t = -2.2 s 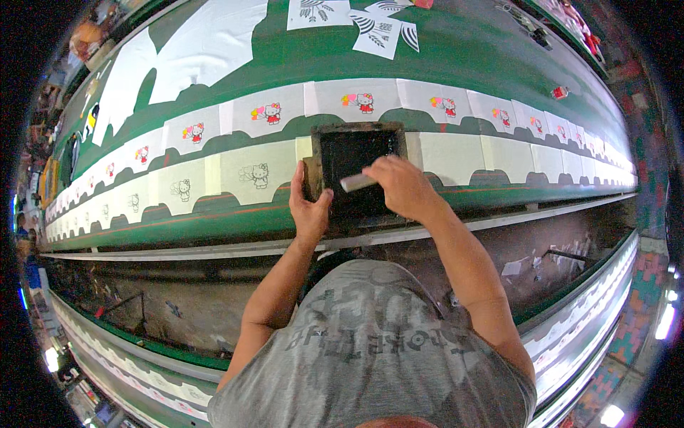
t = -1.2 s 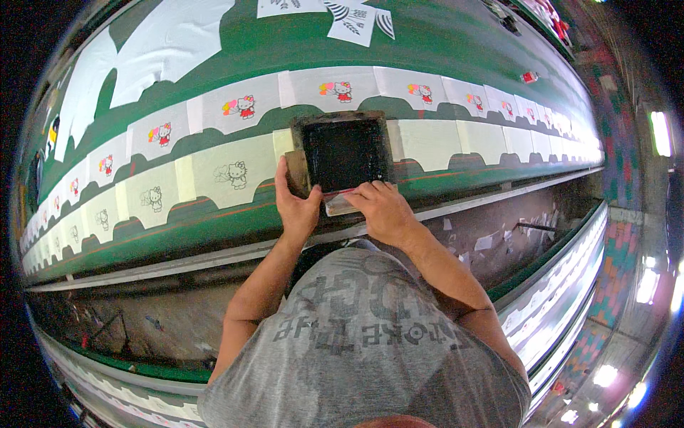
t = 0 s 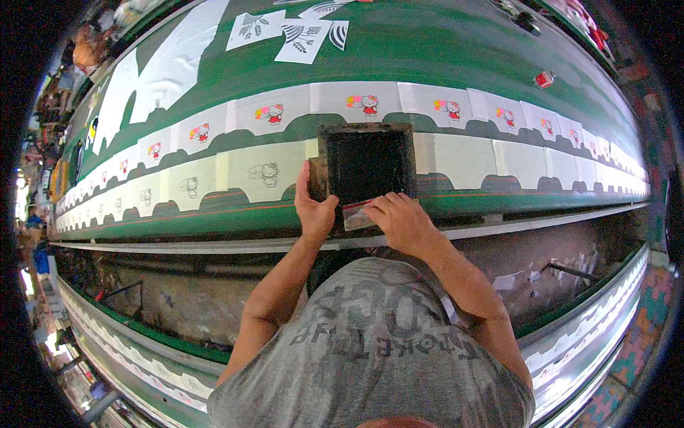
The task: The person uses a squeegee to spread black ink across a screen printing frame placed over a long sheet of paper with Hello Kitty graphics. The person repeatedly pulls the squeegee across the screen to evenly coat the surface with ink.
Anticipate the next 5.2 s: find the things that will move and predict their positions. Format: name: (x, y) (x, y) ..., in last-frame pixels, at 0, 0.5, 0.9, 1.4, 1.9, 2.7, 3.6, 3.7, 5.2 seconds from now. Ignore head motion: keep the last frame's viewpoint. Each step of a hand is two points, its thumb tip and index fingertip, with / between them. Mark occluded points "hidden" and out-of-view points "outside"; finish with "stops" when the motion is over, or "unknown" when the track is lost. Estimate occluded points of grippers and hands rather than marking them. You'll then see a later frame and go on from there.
wooden screen printing frame with black ink: (368, 173) (372, 178) (372, 176) (376, 168) (461, 170) (462, 175) (467, 169) (472, 169) (522, 177)
small squeegee with red stripe: (364, 214) (370, 144) (369, 187) (374, 213) (461, 208) (465, 153) (469, 210) (474, 210) (523, 150)
left hand: (332, 198)/(306, 161) (337, 187)/(316, 162) (338, 188)/(317, 164) (338, 195)/(313, 159) (424, 190)/(406, 154) (430, 181)/(413, 156) (433, 191)/(417, 158) (437, 191)/(422, 157) (501, 180)/(489, 160)
right hand: (385, 223)/(370, 210) (389, 149)/(373, 140) (392, 197)/(368, 184) (397, 226)/(384, 209) (478, 222)/(470, 208) (480, 159)/(469, 149) (482, 221)/(475, 208) (485, 222)/(480, 208) (531, 157)/(521, 148)

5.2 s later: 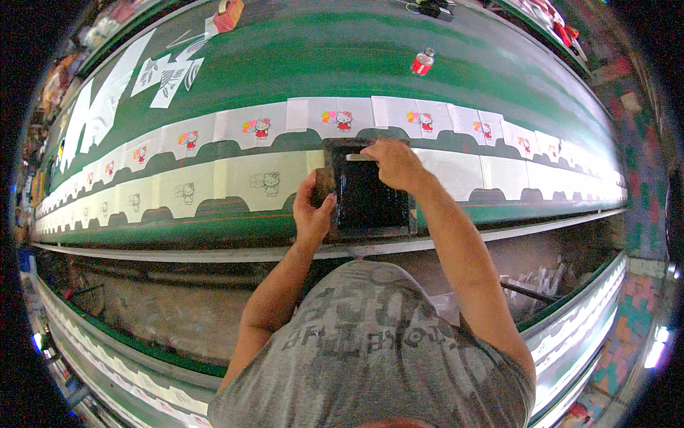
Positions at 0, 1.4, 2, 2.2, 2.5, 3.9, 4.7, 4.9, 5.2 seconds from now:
wooden screen printing frame with black ink: (370, 189) (455, 185) (452, 188) (452, 188) (455, 189) (513, 188) (507, 189) (509, 189) (512, 186)
small squeegee with red stripe: (367, 156) (457, 219) (458, 185) (455, 156) (454, 182) (515, 217) (507, 166) (508, 183) (512, 208)
left hand: (333, 195)/(316, 174) (422, 201)/(405, 167) (426, 197)/(409, 169) (423, 195)/(407, 170) (427, 197)/(411, 171) (492, 203)/(480, 171) (493, 196)/(478, 174) stops
right hand: (381, 163)/(366, 153) (467, 233)/(462, 218) (475, 187)/(462, 180) (469, 161)/(457, 152) (468, 188)/(453, 177) (522, 224)/(518, 214) (518, 170)/(508, 162) (519, 187)/(508, 179) (523, 215)/(511, 203)

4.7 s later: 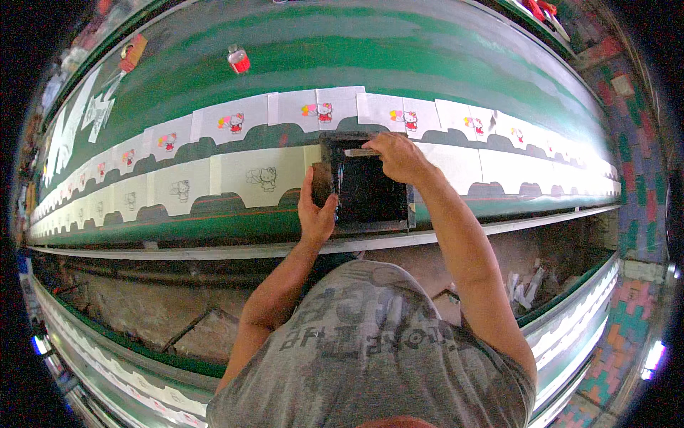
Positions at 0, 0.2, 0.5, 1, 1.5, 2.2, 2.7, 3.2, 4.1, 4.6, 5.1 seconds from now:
wooden screen printing frame with black ink: (367, 184) (368, 183) (369, 178) (389, 176) (456, 178) (452, 182) (453, 182) (457, 176) (510, 182) stops
small squeegee with red stripe: (366, 152) (367, 175) (369, 210) (390, 217) (460, 213) (456, 164) (454, 181) (458, 212) (513, 210) (510, 165) (511, 195)
left hand: (336, 194)/(315, 168) (336, 196)/(314, 168) (338, 196)/(312, 166) (352, 200)/(327, 165) (424, 196)/(403, 161) (428, 193)/(407, 161) (427, 187)/(407, 165) (425, 194)/(406, 163) (488, 193)/(476, 163) (491, 189)/(478, 165) (497, 188)/(478, 167)
right hand: (385, 156)/(368, 147) (386, 180)/(368, 170) (390, 219)/(366, 203) (411, 230)/(402, 213) (472, 222)/(466, 210) (468, 168)/(458, 161) (469, 190)/(453, 177) (469, 226)/(465, 210) (520, 217)/(515, 208) (519, 168)/(511, 161) (521, 203)/(511, 191)

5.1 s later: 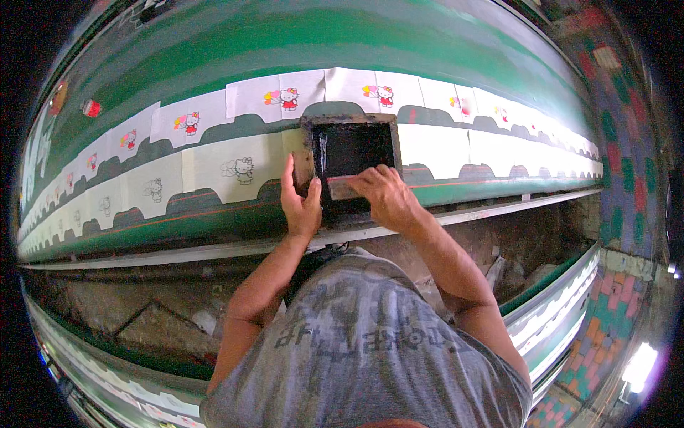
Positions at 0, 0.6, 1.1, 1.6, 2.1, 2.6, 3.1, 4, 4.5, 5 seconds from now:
wooden screen printing frame with black ink: (353, 162) (380, 159) (441, 160) (438, 164) (438, 163) (446, 159) (491, 160) (497, 165) (499, 158) (513, 158)
small squeegee with red stripe: (351, 186) (382, 203) (443, 198) (446, 178) (441, 151) (446, 196) (493, 193) (496, 142) (501, 181) (516, 187)
left hand: (320, 179)/(290, 154) (342, 184)/(314, 144) (410, 177)/(388, 141) (411, 174)/(388, 143) (409, 170)/(391, 145) (414, 177)/(394, 142) (466, 175)/(456, 143) (480, 173)/(467, 145) (480, 176)/(466, 147) (494, 174)/(487, 145)
right hand: (373, 196)/(350, 180) (403, 218)/(395, 201) (453, 223)/(452, 197) (461, 179)/(448, 171) (456, 157)/(439, 145) (456, 209)/(450, 193) (502, 207)/(501, 194) (507, 146)/(497, 138) (510, 188)/(500, 175) (521, 197)/(521, 186)

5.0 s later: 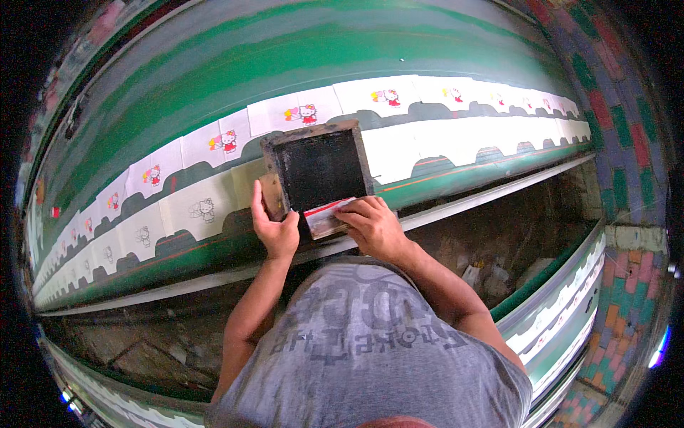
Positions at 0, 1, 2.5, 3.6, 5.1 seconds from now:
wooden screen printing frame with black ink: (318, 175) (389, 168) (450, 149) (459, 152) (506, 145)
small squeegee with red stripe: (330, 218) (392, 167) (460, 183) (452, 130) (513, 174)
left hand: (291, 209)/(257, 179) (357, 185)/(329, 160) (423, 174)/(401, 143) (436, 165)/(416, 143) (488, 163)/(474, 137)
right hand: (350, 230)/(339, 215) (411, 163)/(392, 160) (473, 192)/(466, 181) (465, 132)/(451, 125) (522, 179)/(513, 171)

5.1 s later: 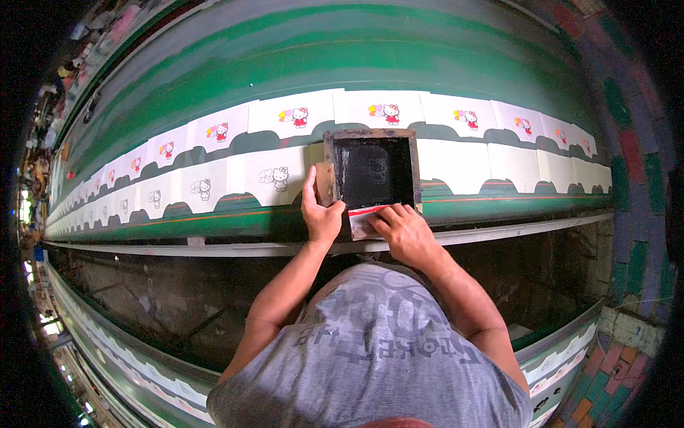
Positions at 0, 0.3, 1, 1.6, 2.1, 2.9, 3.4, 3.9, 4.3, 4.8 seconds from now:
wooden screen printing frame with black ink: (372, 179) (373, 177) (373, 171) (419, 166) (462, 171) (461, 175) (461, 170) (500, 169) (523, 174) (518, 176)
small squeegee with red stripe: (371, 221) (376, 179) (371, 204) (420, 210) (463, 210) (461, 156) (462, 205) (502, 205) (526, 205) (526, 180)
left hand: (338, 201)/(312, 166) (341, 193)/(318, 162) (340, 189)/(318, 163) (383, 191)/(359, 154) (428, 189)/(407, 154) (431, 182)/(412, 156) (431, 186)/(411, 155) (471, 187)/(455, 154) (496, 187)/(483, 156) (498, 186)/(485, 156)
right hand: (388, 232)/(374, 218) (397, 182)/(380, 173) (389, 213)/(373, 197) (437, 223)/(429, 208) (475, 221)/(466, 209) (475, 162)/(457, 149) (477, 216)/(462, 202) (513, 219)/(509, 205) (533, 217)/(529, 207) (536, 184)/(527, 175)

